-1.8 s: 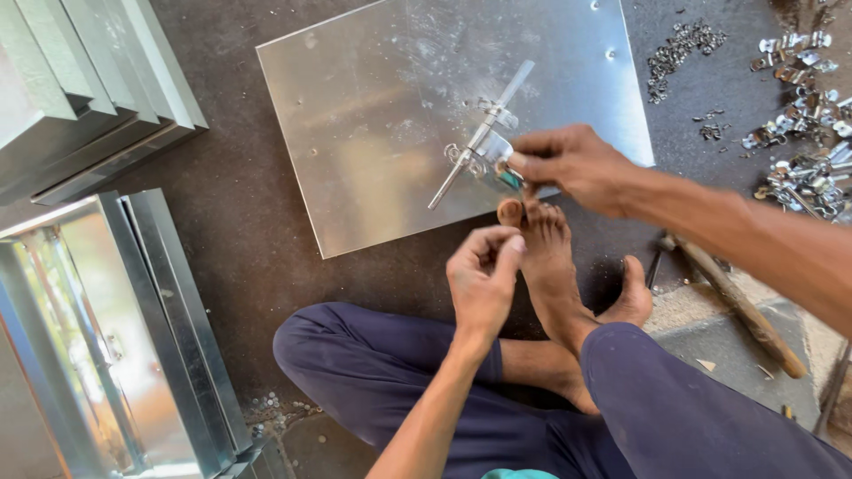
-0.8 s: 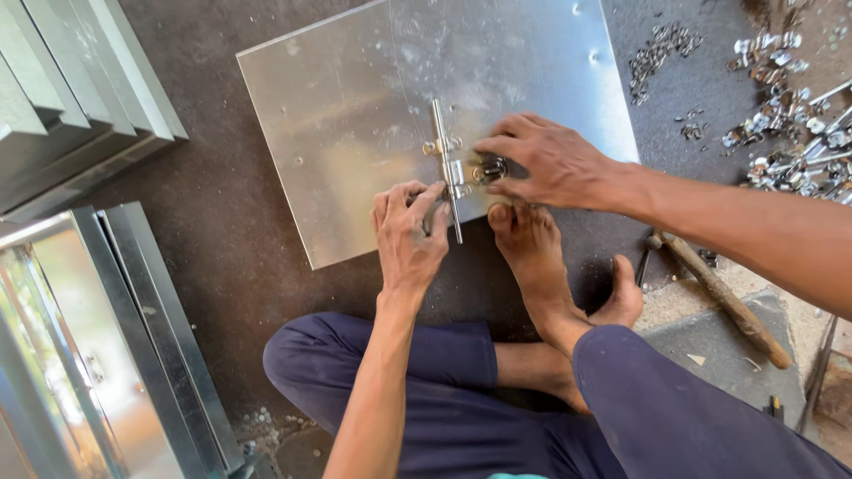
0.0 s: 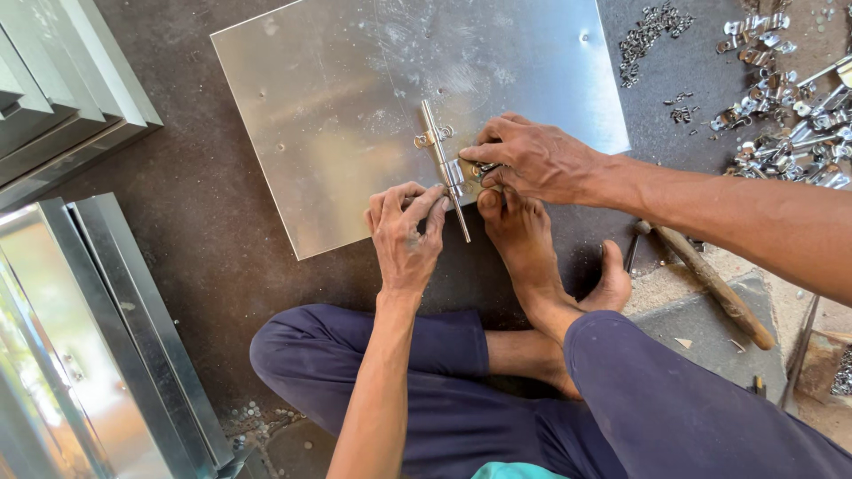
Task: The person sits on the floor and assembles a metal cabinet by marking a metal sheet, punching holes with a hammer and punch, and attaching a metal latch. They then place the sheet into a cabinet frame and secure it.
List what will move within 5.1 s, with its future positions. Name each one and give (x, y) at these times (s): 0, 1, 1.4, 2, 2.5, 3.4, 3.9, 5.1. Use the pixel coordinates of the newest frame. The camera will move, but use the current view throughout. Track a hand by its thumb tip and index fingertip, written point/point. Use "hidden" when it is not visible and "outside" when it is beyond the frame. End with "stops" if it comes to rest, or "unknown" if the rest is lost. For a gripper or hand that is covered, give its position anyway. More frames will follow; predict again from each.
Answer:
pink marker pen: hidden hidden (577, 187) (572, 201) (489, 176) (461, 183) (446, 195) (434, 111)
left hand: (445, 205)/(439, 188) (434, 123)/(404, 98) (456, 173)/(419, 93) (454, 181)/(425, 98) (449, 178)/(420, 98) (450, 176)/(421, 101) (447, 174)/(421, 99) (454, 181)/(404, 89)
right hand: (486, 184)/(460, 157) (495, 180)/(465, 156) (592, 200)/(601, 187) (574, 218)/(566, 185) (488, 193)/(480, 170) (458, 198)/(451, 181) (446, 207)/(442, 195) (427, 125)/(426, 113)

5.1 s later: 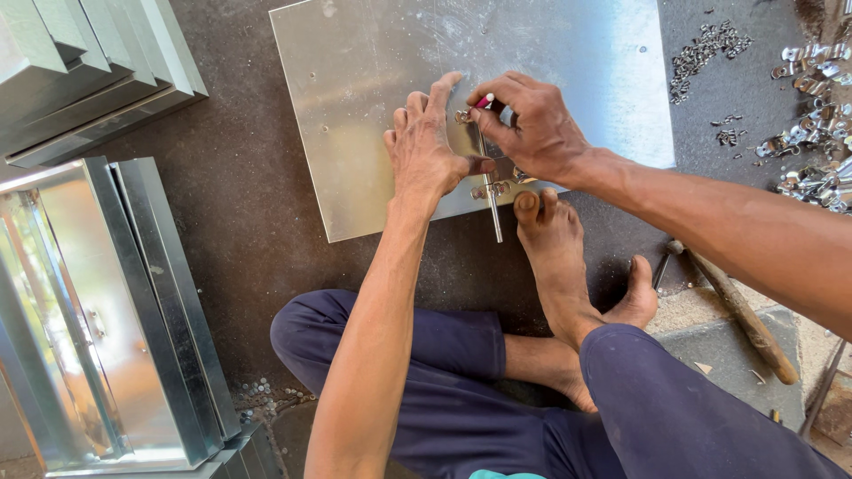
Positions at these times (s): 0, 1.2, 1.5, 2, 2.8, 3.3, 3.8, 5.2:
metal sliding bolt latch: (487, 176) (492, 170) (480, 169) (487, 166) (487, 166) (486, 169) (274, 215) (280, 217)
rectangular metal sheet panel: (473, 88) (473, 88) (473, 88) (473, 88) (473, 88) (473, 88) (473, 88) (506, 94)
pink marker pen: (485, 102) (530, 149) (554, 148) (538, 172) (540, 145) (638, 212) hidden (603, 222)
left hand: (494, 176)/(456, 78) (481, 163)/(448, 143) (452, 159)/(449, 157) (516, 186)/(514, 160) (514, 181)/(517, 159) (493, 159)/(465, 107) (261, 188)/(235, 155) (417, 199)/(438, 204)
right hand: (476, 116)/(476, 104) (525, 171)/(523, 182) (542, 162)/(541, 148) (542, 186)/(535, 167) (535, 165)/(533, 152) (592, 236)/(597, 224) (547, 187)/(552, 170) (694, 143)/(690, 135)

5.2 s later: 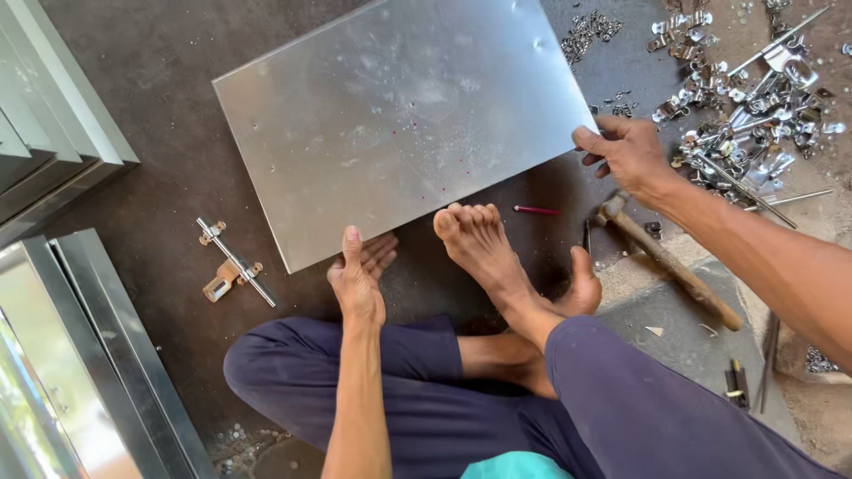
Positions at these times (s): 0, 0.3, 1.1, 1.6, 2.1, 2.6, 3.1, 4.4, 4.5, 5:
wooden-handled hammer: (666, 261) (666, 261) (666, 261) (659, 267) (651, 274) (492, 252) (497, 211) (530, 230) (537, 223) (526, 217)
steel hole punch: (586, 237) (586, 237) (586, 237) (554, 212) (387, 197) (394, 204) (386, 193) (416, 188) (416, 184) (424, 184)
left hand: (346, 221)/(373, 223) (348, 229)/(374, 230) (524, 233)/(526, 220) (548, 232)/(545, 222) (398, 204)/(399, 196) (401, 209)/(399, 195) (399, 206)/(400, 194) (413, 193)/(417, 177) (414, 194)/(419, 179) (420, 196)/(428, 179)
right hand: (582, 125)/(580, 119) (574, 136)/(574, 130) (592, 291)/(580, 270) (595, 225)/(580, 213) (445, 247)/(438, 227) (546, 272)/(536, 228) (554, 252)/(545, 209) (576, 264)/(570, 224) (575, 261)/(571, 221) (560, 257)/(553, 222)

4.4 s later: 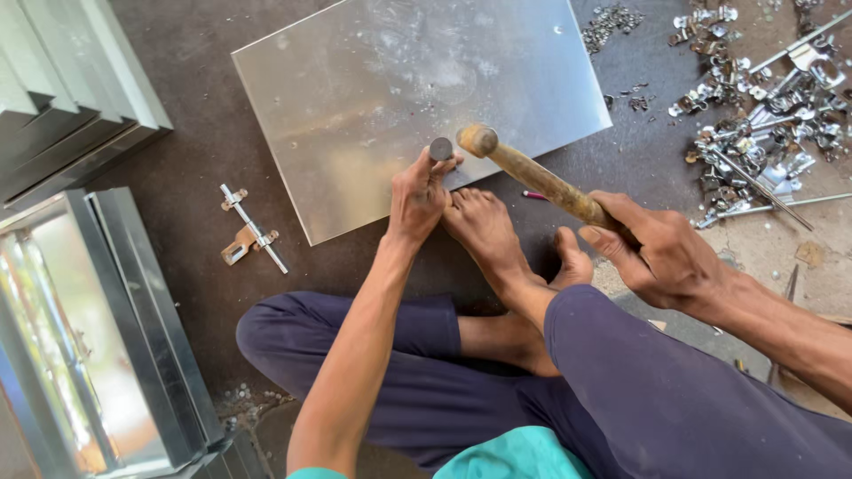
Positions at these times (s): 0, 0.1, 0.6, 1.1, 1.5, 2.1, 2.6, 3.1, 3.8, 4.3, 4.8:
rectangular metal sheet panel: (423, 92) (423, 92) (423, 92) (423, 92) (423, 92) (423, 92) (423, 92) (423, 92) (423, 92) (421, 66) (432, 85)
wooden-handled hammer: (549, 184) (554, 178) (540, 172) (548, 168) (518, 188) (561, 146) (568, 126) (581, 150) (581, 155) (623, 49) (569, 98)
steel hole punch: (441, 152) (440, 147) (447, 149) (405, 143) (429, 129) (466, 108) (468, 109) (453, 111) (458, 128) (216, 153) (224, 197)
left hand: (437, 159)/(443, 142) (438, 159)/(444, 144) (444, 161)/(453, 144) (423, 154)/(428, 142) (432, 170)/(434, 158) (462, 122)/(469, 100) (470, 119)/(474, 101) (466, 119)/(466, 111) (454, 131)/(465, 116) (253, 148)/(255, 140) (246, 187)/(245, 178)
right hand: (596, 234)/(594, 194) (596, 231)/(595, 192) (580, 226)/(576, 191) (596, 222)/(597, 181) (568, 231)/(564, 191) (595, 201)/(597, 190) (601, 189)/(606, 169) (620, 215)/(624, 183) (610, 210)/(616, 171) (622, 128)/(639, 137) (585, 154)/(597, 153)

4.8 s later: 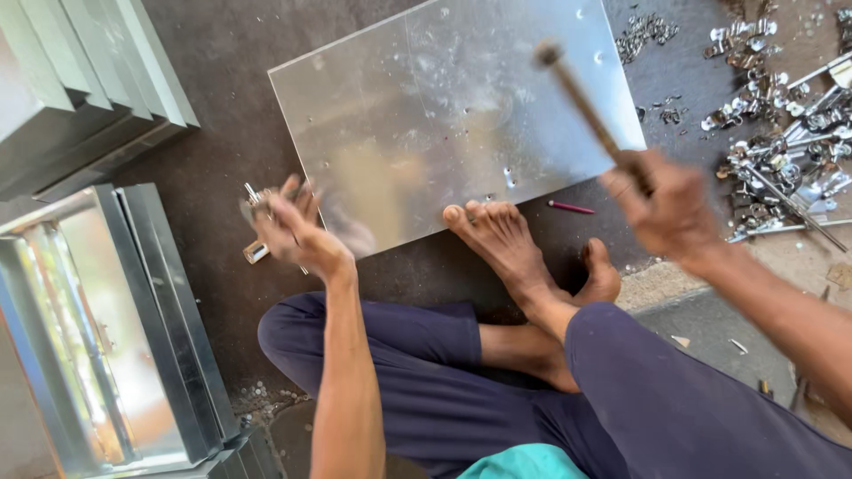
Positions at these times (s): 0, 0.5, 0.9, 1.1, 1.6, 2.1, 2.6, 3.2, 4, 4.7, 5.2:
wooden-handled hammer: (595, 120) (491, 158) (505, 143) (528, 152) (506, 123) (543, 97) (603, 33) (668, 231) (686, 244) stops
steel hole punch: (253, 210) (364, 109) (413, 98) (425, 102) (433, 107) (439, 90) (454, 89) (385, 151) (481, 290) stops
left hand: (276, 202)/(275, 193) (390, 117)/(388, 107) (423, 114)/(424, 105) (431, 117)/(427, 108) (434, 114)/(436, 106) (442, 100)/(445, 93) (457, 105)/(459, 99) (401, 159)/(407, 159) (319, 235)/(316, 239) (298, 247)/(276, 242) (268, 283)/(229, 271)
right hand: (611, 177)/(623, 175) (529, 205)/(540, 200) (546, 195)/(560, 196) (562, 196)/(574, 201) (548, 183)/(566, 183) (580, 179)/(589, 181) (600, 163)/(603, 148) (681, 273)/(694, 257) (523, 216)/(524, 199) (494, 216)/(492, 208) (501, 210)/(497, 202)

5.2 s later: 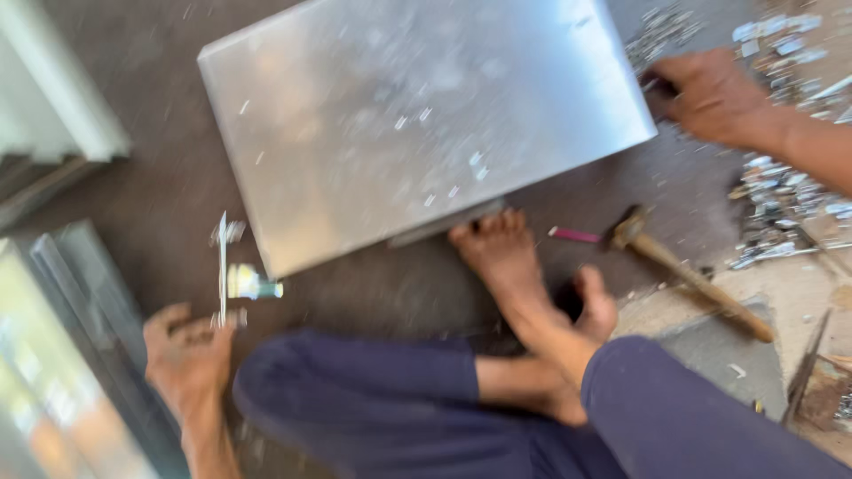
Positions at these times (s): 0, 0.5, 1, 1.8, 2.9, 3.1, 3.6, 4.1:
small metal latch keeper: hidden (371, 261) (485, 186) (483, 213) (446, 185) (442, 189) (444, 191) hidden
left hand: (237, 320)/(190, 311) (379, 282)/(364, 262) (494, 207)/(494, 188) (481, 232)/(476, 209) (433, 189)/(423, 184) (427, 194)/(421, 181) (308, 267)/(314, 254) (481, 187)/(549, 187)
right hand: (485, 228)/(481, 220) (476, 217)/(476, 206) (521, 209)/(511, 200) (499, 202)/(493, 193) (465, 174)/(451, 155) (467, 194)/(441, 154) (455, 232)/(435, 198) unknown

